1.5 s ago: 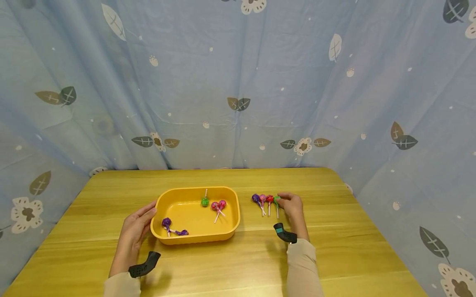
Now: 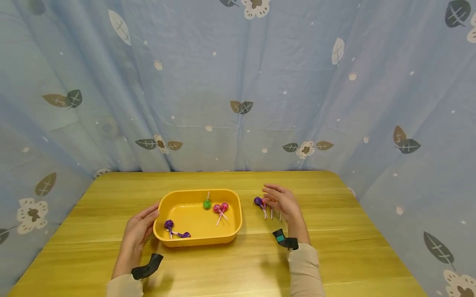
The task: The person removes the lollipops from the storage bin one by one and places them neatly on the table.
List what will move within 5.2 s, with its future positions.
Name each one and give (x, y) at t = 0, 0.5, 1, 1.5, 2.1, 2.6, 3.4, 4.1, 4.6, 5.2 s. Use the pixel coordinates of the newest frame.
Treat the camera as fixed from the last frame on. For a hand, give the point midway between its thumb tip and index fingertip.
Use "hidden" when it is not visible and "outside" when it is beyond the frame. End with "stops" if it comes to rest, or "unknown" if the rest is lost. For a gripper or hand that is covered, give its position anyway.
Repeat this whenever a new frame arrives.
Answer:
purple lollipop: (183, 235) (183, 235) (183, 235) (183, 235) (183, 235) (181, 236) (188, 234) (198, 218) (218, 210) (248, 198)
right hand: (263, 187) (216, 196) (192, 210) (183, 220) (179, 229) (179, 234) (186, 231) (198, 218) (218, 208) (248, 197)

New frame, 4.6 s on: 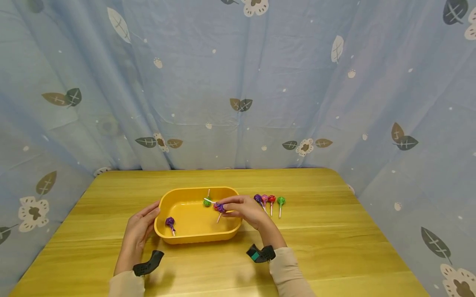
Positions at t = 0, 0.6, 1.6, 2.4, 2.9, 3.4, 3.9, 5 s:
purple lollipop: (219, 207) (248, 195) (286, 204) (291, 206) (291, 205) (287, 204) (286, 204) hidden
right hand: (219, 206) (248, 194) (288, 199) (290, 198) (287, 196) (285, 194) (285, 195) (273, 191)

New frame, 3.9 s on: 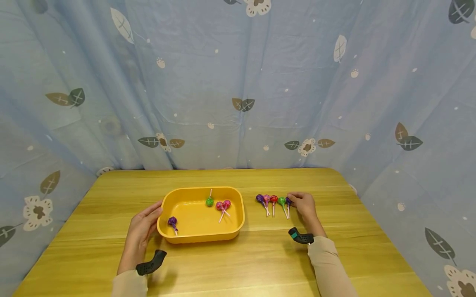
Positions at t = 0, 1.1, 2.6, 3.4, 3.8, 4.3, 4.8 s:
right hand: (287, 195) (275, 191) (199, 196) (174, 212) (171, 216) (165, 224) (168, 225)

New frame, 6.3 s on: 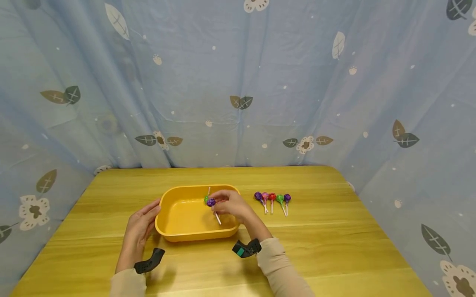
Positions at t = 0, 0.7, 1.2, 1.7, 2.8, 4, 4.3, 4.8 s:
purple lollipop: (213, 205) (247, 193) (268, 191) (288, 190) (295, 200) stops
right hand: (208, 204) (243, 191) (266, 187) (287, 186) (293, 197) (296, 195) (294, 191) (266, 186)

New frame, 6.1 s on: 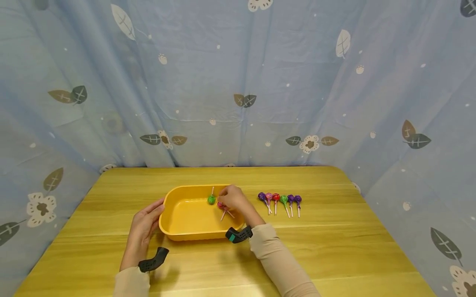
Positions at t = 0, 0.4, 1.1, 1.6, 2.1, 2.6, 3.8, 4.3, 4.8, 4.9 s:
pink lollipop: (222, 205) hidden hidden (219, 214) (223, 211) (236, 205) (267, 204) (280, 203) (297, 201) (299, 201)
right hand: (215, 198) (213, 204) (210, 211) (209, 210) (216, 200) (231, 195) (263, 193) (279, 192) (296, 191) (299, 192)

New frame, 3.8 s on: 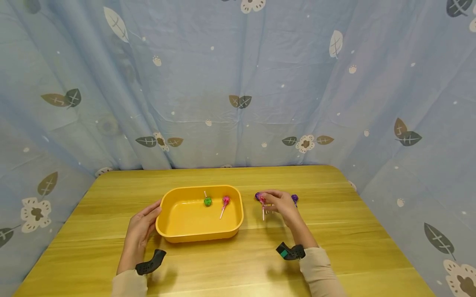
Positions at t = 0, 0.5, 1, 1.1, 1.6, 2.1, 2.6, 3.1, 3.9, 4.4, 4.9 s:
pink lollipop: (263, 204) (276, 202) (294, 200) (296, 201) (304, 203) (303, 201) stops
right hand: (260, 193) (275, 191) (293, 191) (295, 191) (302, 194) (301, 194) (300, 194) (302, 194) (287, 189) (255, 188) (229, 188)

